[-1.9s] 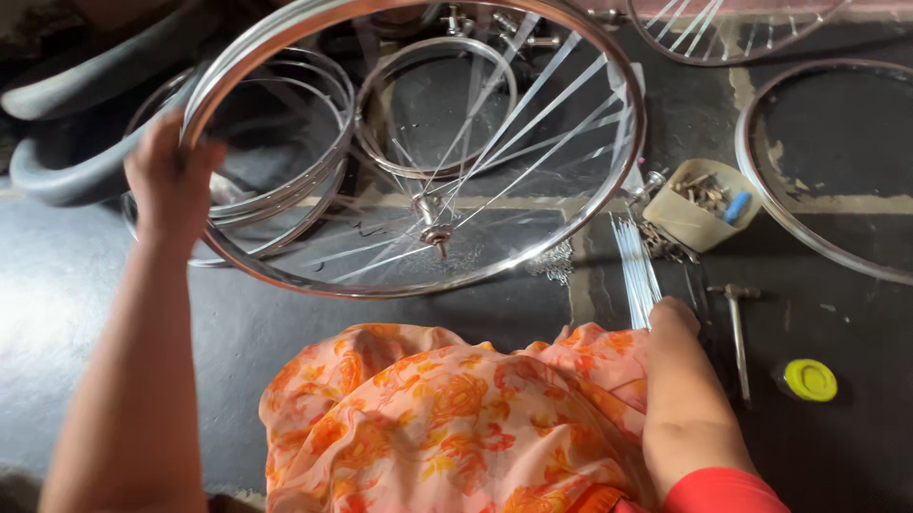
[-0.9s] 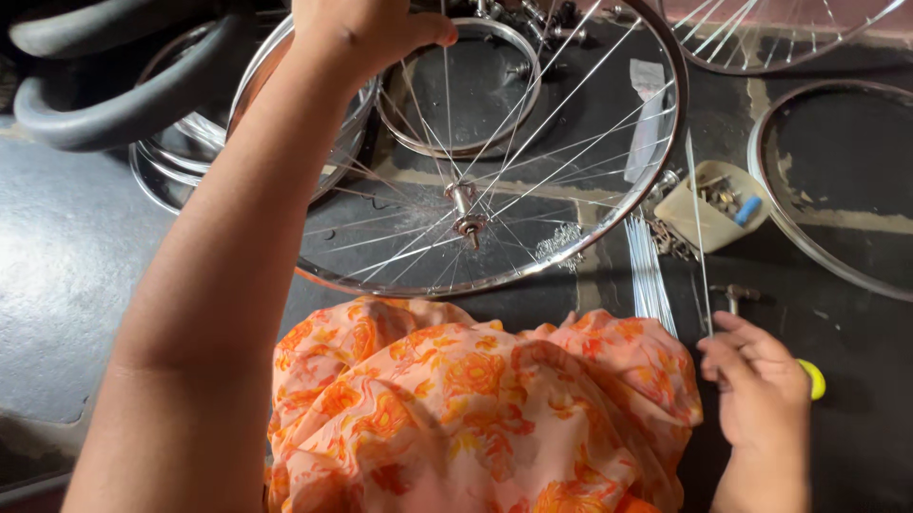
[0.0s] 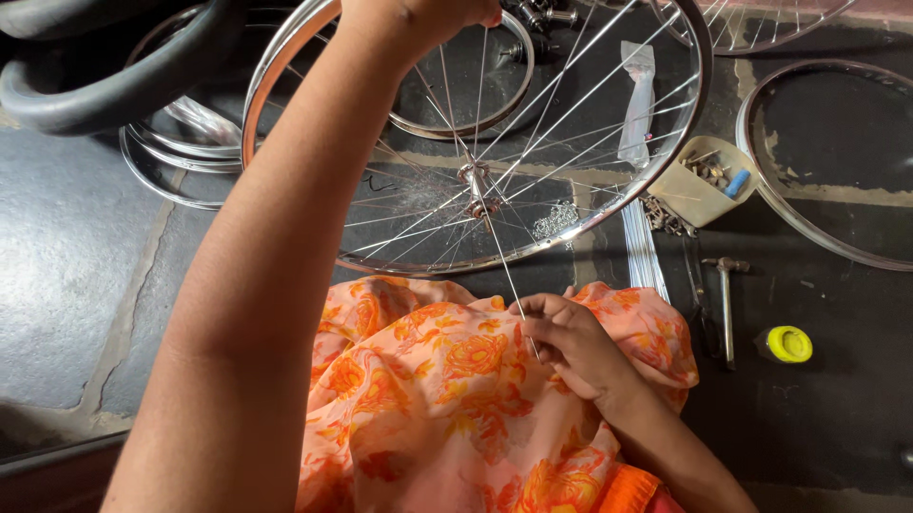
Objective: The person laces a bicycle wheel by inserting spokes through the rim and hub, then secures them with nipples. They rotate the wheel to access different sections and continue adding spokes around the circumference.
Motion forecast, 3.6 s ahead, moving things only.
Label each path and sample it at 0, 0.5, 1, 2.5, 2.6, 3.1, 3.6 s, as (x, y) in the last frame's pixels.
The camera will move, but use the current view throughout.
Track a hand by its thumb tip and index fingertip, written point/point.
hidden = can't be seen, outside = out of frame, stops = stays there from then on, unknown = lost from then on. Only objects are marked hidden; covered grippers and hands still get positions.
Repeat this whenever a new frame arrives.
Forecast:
spoked bicycle wheel: (474, 143) (478, 140) (480, 142) hidden (495, 125) (438, 113) (447, 124)
right hand: (527, 324)/(516, 313) (524, 315)/(514, 303) (522, 318)/(512, 304) (631, 290)/(644, 287) (633, 288)/(646, 286) (643, 284)/(654, 285) (665, 269)/(675, 271)

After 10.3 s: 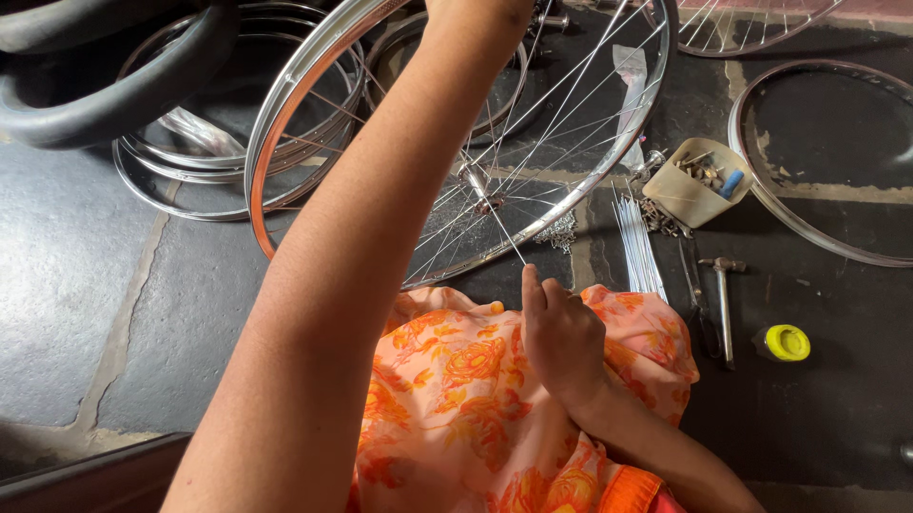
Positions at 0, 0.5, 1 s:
thin metal spoke: (496, 218) (470, 173) hidden
right hand: (537, 301)/(532, 266) (497, 239)/(494, 210) (593, 215)/(618, 185)

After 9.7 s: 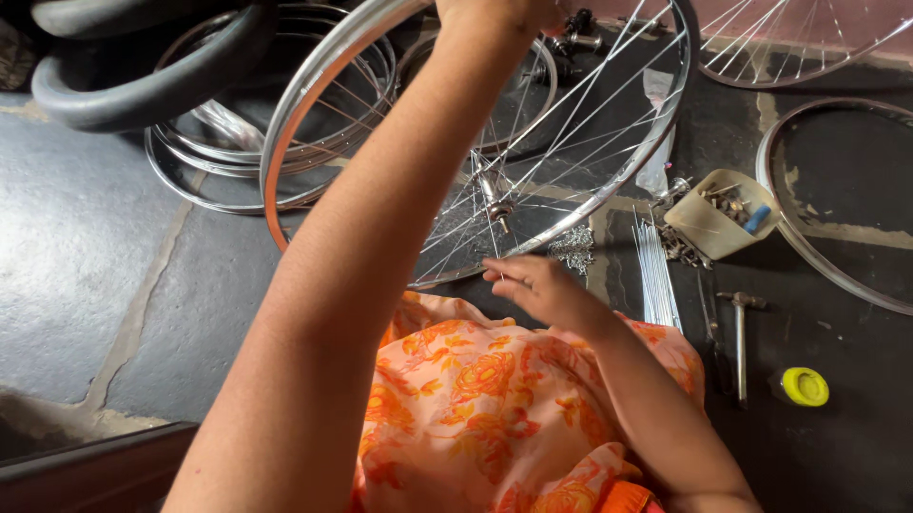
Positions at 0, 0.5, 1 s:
thin metal spoke: (492, 235) (484, 195) hidden
right hand: (497, 285)/(485, 259) (481, 249)/(481, 229) (505, 249)/(508, 236)

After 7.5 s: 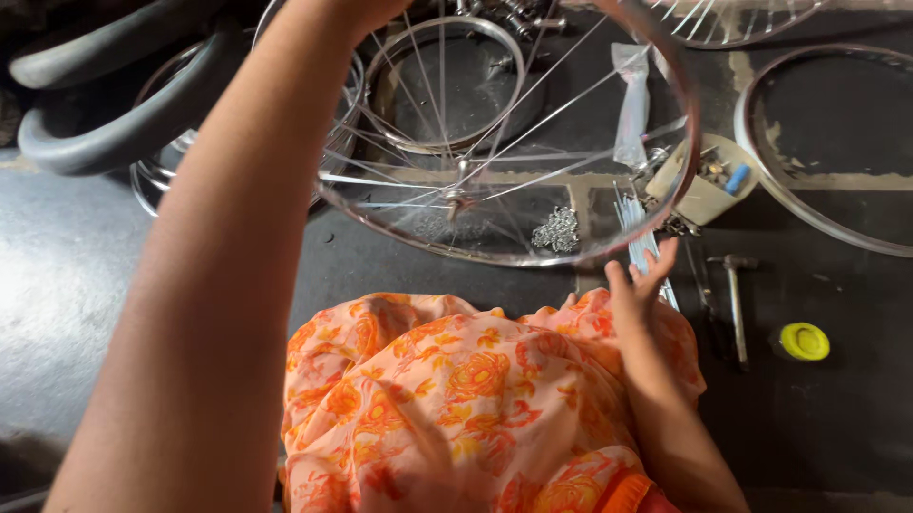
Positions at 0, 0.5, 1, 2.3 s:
right hand: (613, 262)/(674, 234) (546, 323)/(543, 304) (547, 315)/(543, 297) (546, 314)/(542, 299)

